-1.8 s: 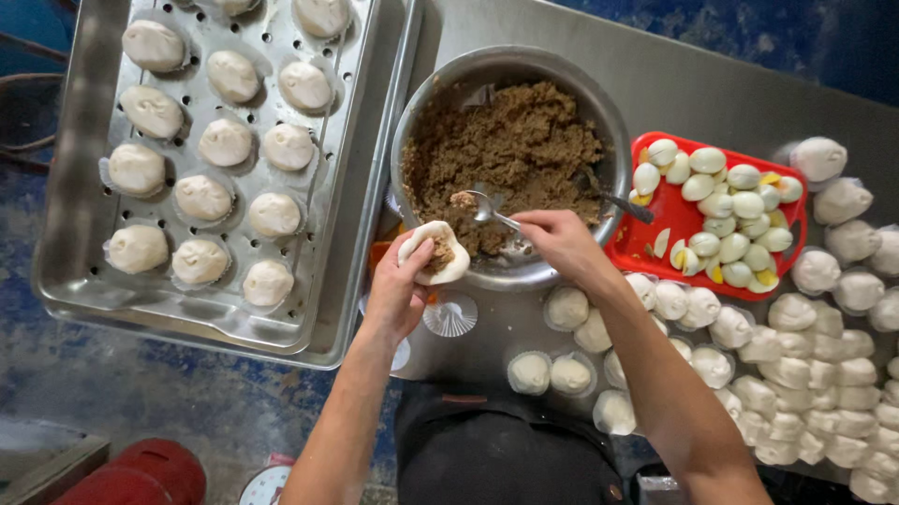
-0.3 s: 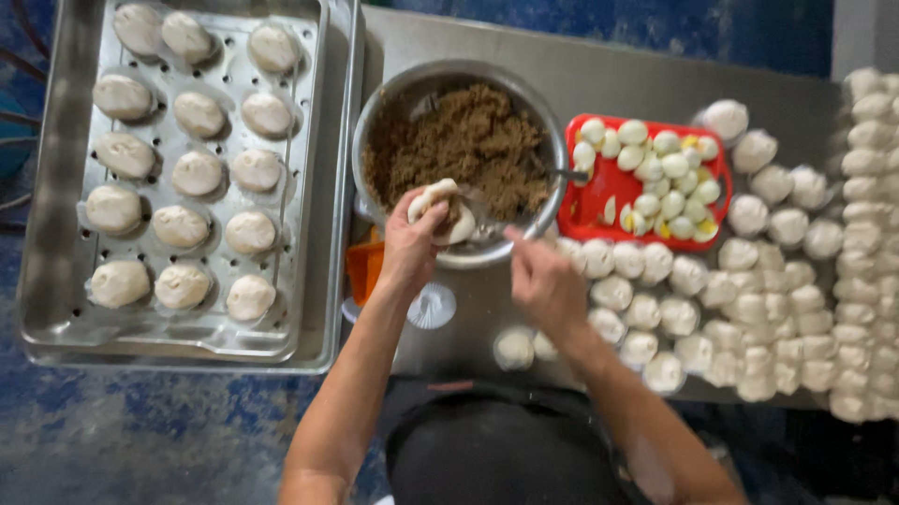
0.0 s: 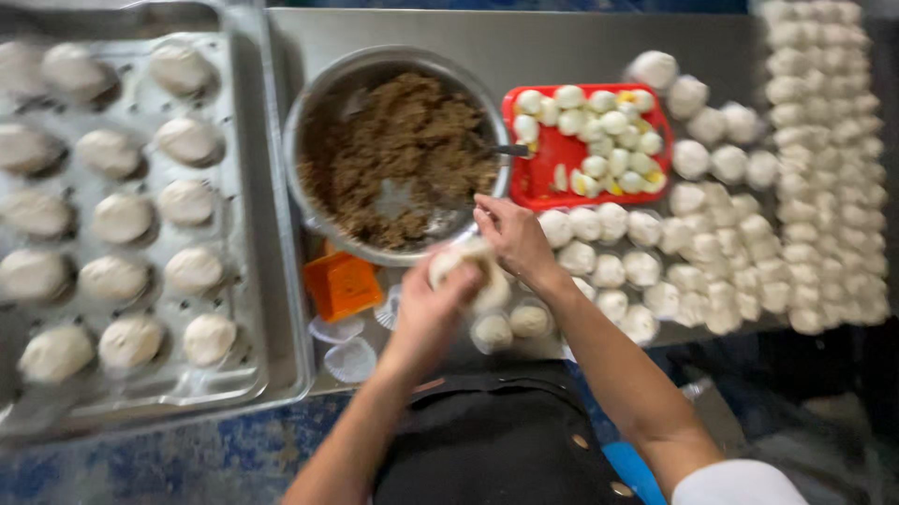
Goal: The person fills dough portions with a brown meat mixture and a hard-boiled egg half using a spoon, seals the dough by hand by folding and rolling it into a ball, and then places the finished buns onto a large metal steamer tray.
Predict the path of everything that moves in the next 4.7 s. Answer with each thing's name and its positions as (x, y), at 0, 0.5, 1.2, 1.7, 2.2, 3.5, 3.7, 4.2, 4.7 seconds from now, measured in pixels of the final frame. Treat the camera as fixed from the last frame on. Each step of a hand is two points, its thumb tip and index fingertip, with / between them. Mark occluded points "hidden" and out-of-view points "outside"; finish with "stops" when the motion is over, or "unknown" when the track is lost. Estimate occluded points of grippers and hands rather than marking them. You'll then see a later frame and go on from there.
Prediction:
metal spoon: (461, 227) (440, 193) stops
white dough bun: (471, 275) (548, 410) (535, 194) (538, 186) (531, 206) (502, 220) (510, 234) (515, 239) (523, 248)
hard-boiled egg wedge: (560, 177) (555, 169) (549, 177) (550, 171) (529, 199) (506, 211) (517, 225) (517, 230) (530, 249)
left hand: (472, 271)/(473, 253) (565, 427)/(572, 387) (528, 188)/(530, 182) (546, 196)/(537, 178) (529, 211)/(528, 185) (502, 226)/(499, 193) (508, 240)/(511, 209) (525, 242)/(525, 219) (540, 262)/(542, 227)
right hand: (483, 210)/(483, 196) (558, 173)/(556, 157) (558, 190)/(559, 178) (556, 199)/(557, 181) (585, 180)/(582, 170) (526, 235)/(531, 218) (535, 241)/(543, 208) (532, 242)/(533, 219) (537, 249)/(540, 229)

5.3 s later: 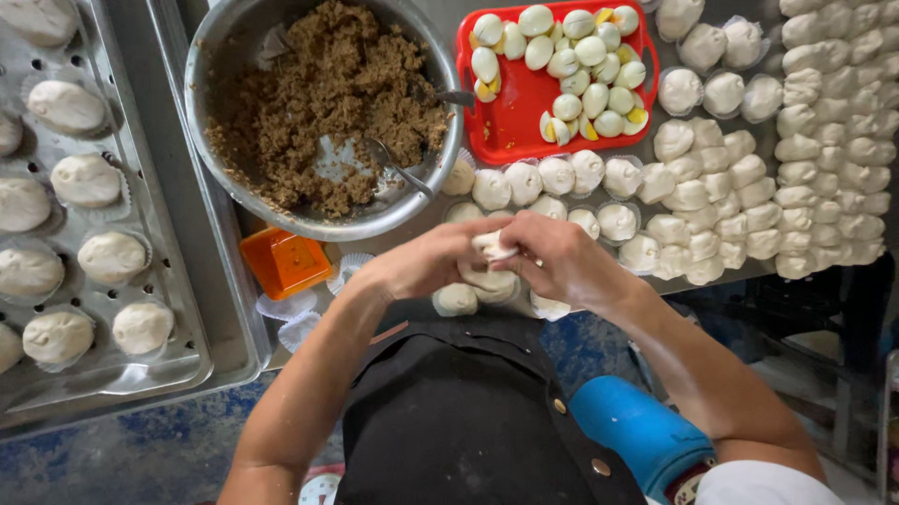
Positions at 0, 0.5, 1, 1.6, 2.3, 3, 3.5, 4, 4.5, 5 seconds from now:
white dough bun: (492, 252) (477, 231) (492, 197) (475, 250) (461, 227) (466, 240) (466, 267) (436, 315) (364, 288) (387, 311)
white paper liner: (350, 271) (350, 271) (350, 271) (350, 271) (350, 271) (350, 271) (350, 271) (350, 271) (359, 282) (386, 324)
left hand: (497, 265)/(521, 221) (434, 175)/(460, 170) (459, 200)/(482, 171) (457, 263)/(483, 209) (440, 228)/(468, 192) (461, 216)/(482, 209) (461, 241)/(477, 232) (402, 319)/(403, 292) (344, 328)/(365, 334) (336, 302)/(372, 288)
right hand: (495, 269)/(504, 242) (494, 246)/(504, 229) (488, 218)/(506, 188) (508, 254)/(515, 210) (487, 236)/(491, 218) (481, 246)/(490, 232) (474, 309)/(473, 242) (435, 331)/(431, 294) (377, 303)/(354, 283) (390, 330)/(385, 298)

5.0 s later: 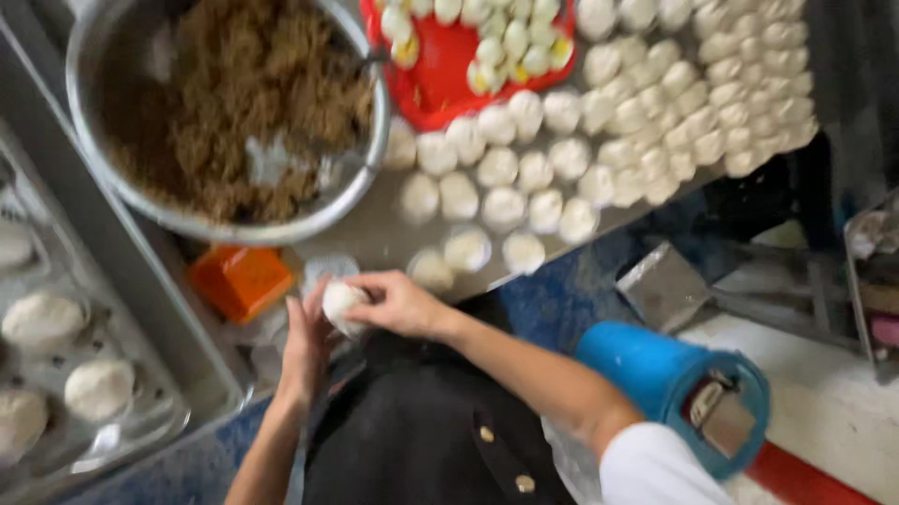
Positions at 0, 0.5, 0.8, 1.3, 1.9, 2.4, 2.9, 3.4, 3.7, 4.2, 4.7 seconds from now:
metal spoon: (333, 160) (333, 160) (333, 160) (333, 160) (333, 160) (333, 160) (333, 160) (333, 160) (333, 160) (313, 167) (323, 192)
white dough bun: (344, 302) (555, 100) outside outside outside stops
white dough bun: (598, 109) (598, 109) (598, 109) (598, 109) (598, 109) (604, 131) (520, 185) (381, 275) (313, 310) (280, 267) (272, 260)
white paper liner: (347, 316) (541, 117) (568, 12) (516, 17) (548, 3) (548, 3) hidden hidden hidden hidden hidden
left hand: (288, 304)/(327, 284) (417, 227)/(426, 222) (467, 102)/(457, 89) (412, 62)/(381, 63) (472, 101)/(467, 96) (502, 137)/(518, 137) (406, 152)/(474, 90) (348, 246)/(337, 137) (328, 308)/(317, 276) (262, 265)/(264, 249) (265, 263)/(264, 246)
right hand: (352, 320)/(340, 290) (553, 110)/(559, 84) outside outside (579, 58)/(577, 41) (625, 144)/(629, 131) (470, 192)/(506, 74) (393, 263)/(388, 236) (336, 213)/(335, 209) (335, 164)/(324, 161) (337, 183)/(335, 188)

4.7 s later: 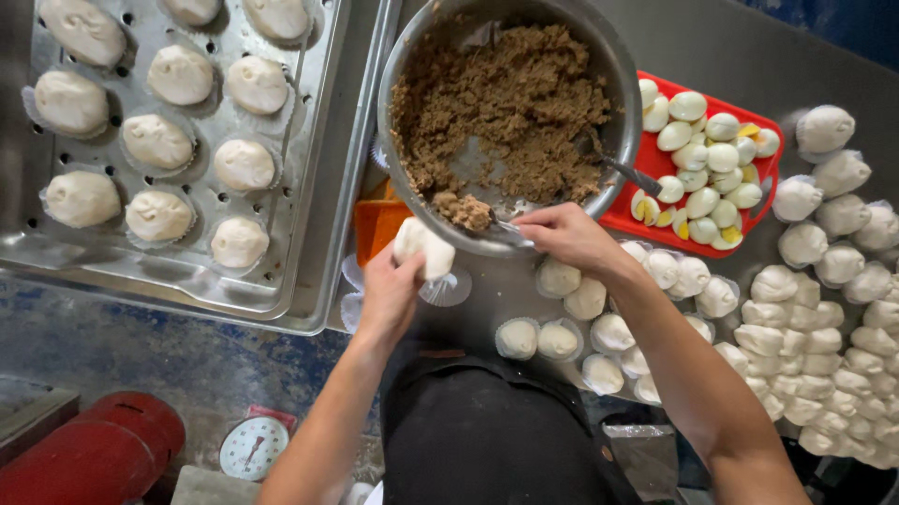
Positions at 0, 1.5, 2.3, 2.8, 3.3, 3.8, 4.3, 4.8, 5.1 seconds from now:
metal spoon: (499, 223) (515, 218) (518, 183) stops
white dough bun: (424, 248) (469, 187) (440, 224) (502, 250) (540, 262) (542, 272) (544, 288) (543, 275) (547, 282)
hard-boiled egg wedge: (650, 210) (650, 210) (672, 202) (671, 210) (583, 285) (577, 300) (567, 312) (565, 293) (576, 302)
left hand: (423, 251)/(427, 234) (457, 189)/(467, 172) (452, 215)/(456, 200) (521, 248)/(524, 226) (565, 283)/(563, 243) (567, 297)/(567, 262) (573, 316)/(574, 270) (570, 307)/(569, 252) (574, 313)/(578, 263)
right hand: (521, 229)/(511, 227) (538, 259)/(533, 229) (659, 202)/(662, 193) (670, 218)/(672, 193) (589, 296)/(599, 286) (586, 326)/(594, 299) (601, 326)/(602, 304) (598, 326)/(612, 297) (590, 315)/(600, 289)

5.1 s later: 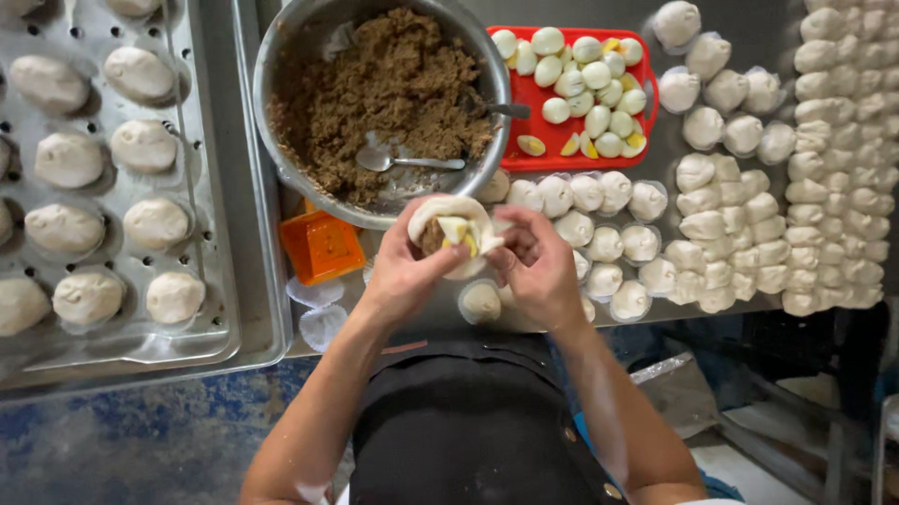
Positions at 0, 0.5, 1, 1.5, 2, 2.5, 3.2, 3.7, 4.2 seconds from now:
white dough bun: (452, 236) (464, 250) (474, 260) (474, 253) (475, 241) (450, 264) (461, 264) (462, 231) (471, 243)
hard-boiled egg wedge: (457, 231) (474, 251) (477, 258) (481, 264) (466, 269) (444, 277) hidden hidden hidden
left hand: (465, 245)/(458, 202) (474, 267)/(479, 226) (484, 264)/(495, 240) (471, 252)/(468, 202) (460, 249)/(460, 198) (421, 298)/(431, 219) (425, 257)/(491, 221) (435, 229)/(466, 201) (458, 240)/(477, 197)
right hand: (488, 246)/(491, 221) (490, 256)/(493, 233) (487, 270)/(496, 252) (487, 255)/(493, 237) (474, 260)/(479, 234) (477, 271)/(471, 244) (484, 281)/(480, 258) (489, 248)/(496, 216) (488, 257)/(500, 241)

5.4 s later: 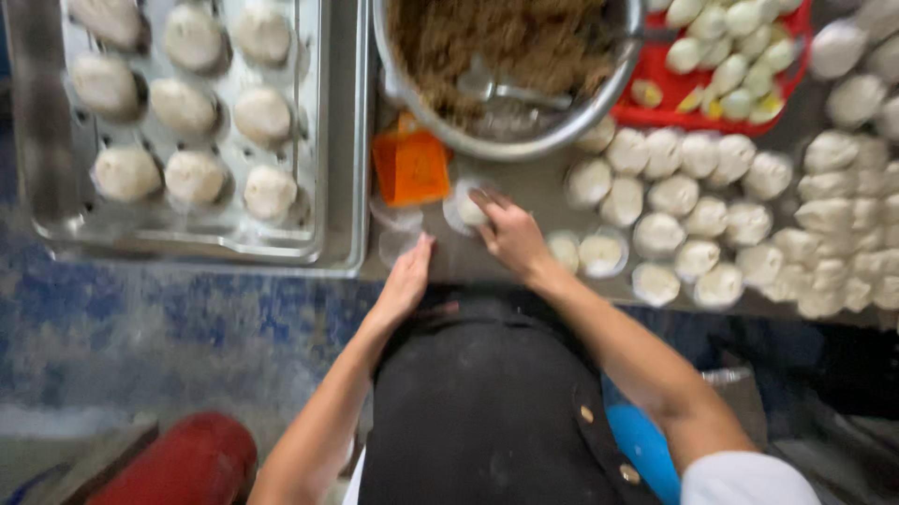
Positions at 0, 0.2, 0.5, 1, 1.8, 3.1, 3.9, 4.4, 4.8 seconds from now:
metal spoon: (508, 91) (508, 91) (508, 91) (508, 91) (508, 91) (508, 91) (508, 91) (505, 33) (451, 85)
white dough bun: (473, 208) (476, 216) (512, 201) (592, 210) (772, 95) stops
white dough portion: hidden hidden hidden hidden (838, 140) (564, 192) (435, 243) (391, 218) (376, 146)
white paper liner: (465, 206) (459, 218) (499, 202) (571, 217) (763, 89) hidden hidden hidden hidden
left hand: (424, 238)/(442, 239) (420, 224)/(451, 224) (403, 202)/(438, 199) (409, 255)/(410, 247) (414, 241)/(411, 240) (583, 104)/(644, 87) (426, 234)/(438, 229) (378, 190)/(382, 175) (354, 122)/(362, 113)
right hand: (478, 227)/(473, 194) (480, 239)/(481, 201) (515, 219)/(519, 188) (594, 215)/(601, 204) (832, 139)/(832, 134) (633, 150)/(668, 99) (480, 147)/(471, 138) (524, 55)/(531, 55) (465, 90)/(454, 84)

